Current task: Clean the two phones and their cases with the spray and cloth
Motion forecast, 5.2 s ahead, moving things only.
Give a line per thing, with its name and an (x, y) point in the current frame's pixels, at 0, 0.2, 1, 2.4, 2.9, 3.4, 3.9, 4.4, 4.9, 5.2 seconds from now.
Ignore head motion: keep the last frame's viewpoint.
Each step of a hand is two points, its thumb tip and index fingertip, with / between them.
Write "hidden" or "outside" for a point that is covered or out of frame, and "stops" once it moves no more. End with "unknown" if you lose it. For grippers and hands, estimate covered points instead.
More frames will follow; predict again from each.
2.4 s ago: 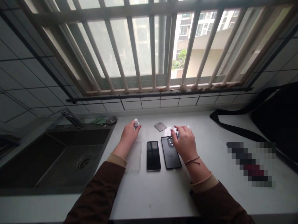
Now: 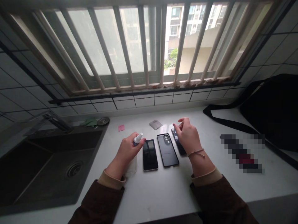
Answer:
small white spray bottle: (137, 140) (140, 140) (138, 138) (146, 147) (165, 137) (167, 138) (167, 138) (166, 140) (165, 145) (164, 146)
small clear bottle cap: (181, 126) (195, 129) (195, 133) stops
grey cleaning cloth: (155, 124) (155, 124) (154, 124) (153, 135) (149, 139) (149, 139) (150, 139) (150, 141) (149, 143) (146, 140)
left hand: (144, 139)/(138, 144) (145, 140)/(141, 143) (142, 138)/(140, 141) (154, 149)/(156, 142) (148, 142)/(148, 138) (149, 142)/(148, 139) (149, 143)/(142, 139) (144, 138)/(144, 137) (149, 141)/(150, 137) (148, 139)/(150, 136)
right hand: (176, 125)/(178, 122) (193, 128)/(194, 127) (149, 135)/(152, 131) (147, 145)/(144, 140) (158, 132)/(157, 133) (157, 134)/(157, 136) (154, 137)/(154, 137) (154, 138)/(154, 139) (153, 137)/(154, 139) (160, 130)/(161, 134)

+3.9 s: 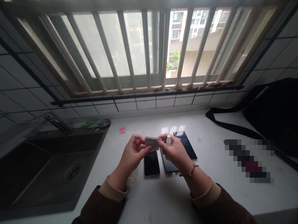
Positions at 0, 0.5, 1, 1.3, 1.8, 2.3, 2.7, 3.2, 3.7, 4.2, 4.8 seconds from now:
small white spray bottle: (169, 142) (168, 144) (167, 149) (166, 150) (168, 149) (165, 147) (162, 146) (163, 146) (159, 146) (158, 147) (164, 138)
grey cleaning cloth: (151, 144) (152, 145) (151, 147) (148, 145) (143, 140) (143, 140) (144, 139) (145, 140) (146, 140) (146, 141) (143, 143)
left hand: (151, 148)/(144, 143) (146, 142)/(145, 141) (151, 145)/(152, 141) (150, 143)/(151, 140) (142, 137)/(145, 136) (141, 137)/(143, 136) (140, 137)/(143, 136) (139, 137)/(146, 136) (135, 134)/(149, 134) (136, 135)/(149, 134) (147, 141)/(147, 139)
right hand: (156, 141)/(156, 141) (156, 142)/(156, 143) (155, 141)/(156, 143) (162, 134)/(163, 138) (164, 136)/(159, 136) unknown

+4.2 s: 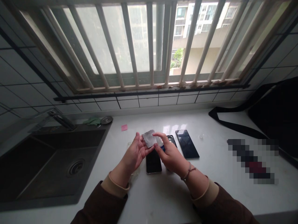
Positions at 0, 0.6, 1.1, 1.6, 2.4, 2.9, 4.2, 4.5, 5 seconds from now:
small white spray bottle: (161, 145) (167, 136) (158, 121) (155, 124) stops
grey cleaning cloth: (149, 139) (146, 141) (143, 139) (143, 140) (157, 141) (161, 138) (163, 144) (163, 145) (171, 132)
clear phone case: (136, 172) (136, 172) (136, 172) (136, 172) (136, 172) (136, 172) (150, 147) (151, 148) (153, 155)
left hand: (138, 132)/(152, 132) (150, 138)/(149, 137) (137, 133)/(143, 134) (135, 134)/(143, 134) (147, 136)/(150, 137) (128, 144)/(123, 147) (143, 136)/(144, 138) (142, 133)/(152, 136) (146, 135)/(156, 136)
right hand: (155, 145)/(153, 136) (161, 137)/(162, 133) (154, 123)/(156, 121) (153, 126)/(156, 119) (162, 136)/(158, 139) (165, 135)/(165, 136) (164, 137)/(163, 139) (164, 137)/(162, 139) (171, 132)/(169, 132)

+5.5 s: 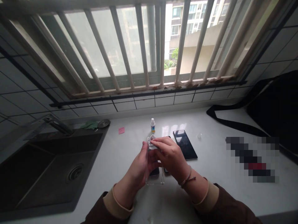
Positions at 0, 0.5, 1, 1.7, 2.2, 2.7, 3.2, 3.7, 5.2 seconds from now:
grey cleaning cloth: (152, 142) (149, 146) (140, 161) (164, 134) (145, 153) (139, 167) (166, 133) (145, 149) (145, 160)
clear phone case: (155, 162) (150, 162) (141, 154) (141, 157) (141, 160) (139, 154) (144, 159) (142, 159) (140, 151)
left hand: (146, 141)/(161, 144) (145, 141)/(158, 139) (135, 138)/(146, 135) (138, 138)/(150, 141) (142, 139)/(153, 142) (133, 137)/(144, 139) (142, 138)/(152, 142) (140, 138)/(153, 140) (131, 136)/(141, 138)
right hand: (157, 147)/(150, 143) (153, 150)/(146, 146) (147, 164)/(139, 167) (166, 134)/(162, 134) (149, 157)/(140, 155) (146, 170)/(138, 170) (167, 134)/(164, 131) (150, 154)/(142, 154) (150, 161)/(145, 165)

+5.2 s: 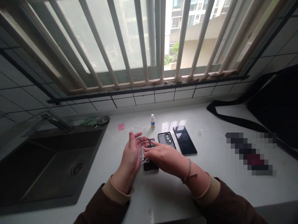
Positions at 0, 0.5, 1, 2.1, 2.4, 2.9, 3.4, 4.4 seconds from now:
grey cleaning cloth: (144, 155) (158, 137) (150, 141) (146, 155) (158, 138) (161, 136) (154, 146) (147, 142)
clear phone case: (139, 145) (145, 148) (149, 151) (141, 143) (149, 152) (153, 150) (145, 147) (148, 156)
left hand: (131, 131)/(141, 134) (137, 132)/(144, 135) (142, 135)/(149, 136) (137, 133)/(143, 135) (153, 143)/(152, 136) (160, 154)/(153, 137) (138, 133)/(143, 133) (141, 135)/(156, 135)
right hand: (150, 156)/(145, 160) (162, 135)/(159, 136) (155, 145)/(149, 145) (148, 149)/(146, 151) (160, 134)/(156, 133) (163, 131)/(162, 130) (156, 140)/(153, 142) (153, 148)/(143, 144)

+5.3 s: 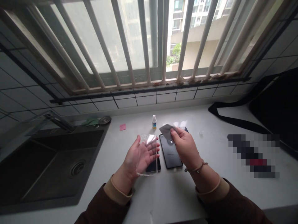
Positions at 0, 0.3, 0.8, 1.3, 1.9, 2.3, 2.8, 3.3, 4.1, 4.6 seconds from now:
grey cleaning cloth: (167, 132) (151, 143) (138, 168) (166, 133) (141, 162) (141, 169) (156, 136) (143, 168) (148, 152) (163, 135)
clear phone case: (147, 155) (151, 161) (142, 153) (147, 155) (147, 153) (142, 151) (149, 157) (138, 150) (126, 146) (143, 149)
left hand: (141, 135)/(157, 138) (146, 137)/(163, 141) (134, 136)/(147, 136) (140, 135)/(158, 139) (142, 136)/(157, 139) (134, 135)/(147, 135) (146, 137)/(158, 139) (130, 136)/(141, 134) (127, 141)/(125, 134) (131, 132)/(145, 133)
right hand: (169, 131)/(164, 128) (156, 148)/(148, 141) (146, 171)/(138, 174) (168, 130)/(163, 130) (149, 162)/(140, 166) (149, 167)/(142, 170) (161, 141)/(155, 137) (152, 165)/(141, 169) (149, 149)/(145, 150) (165, 133)/(161, 132)

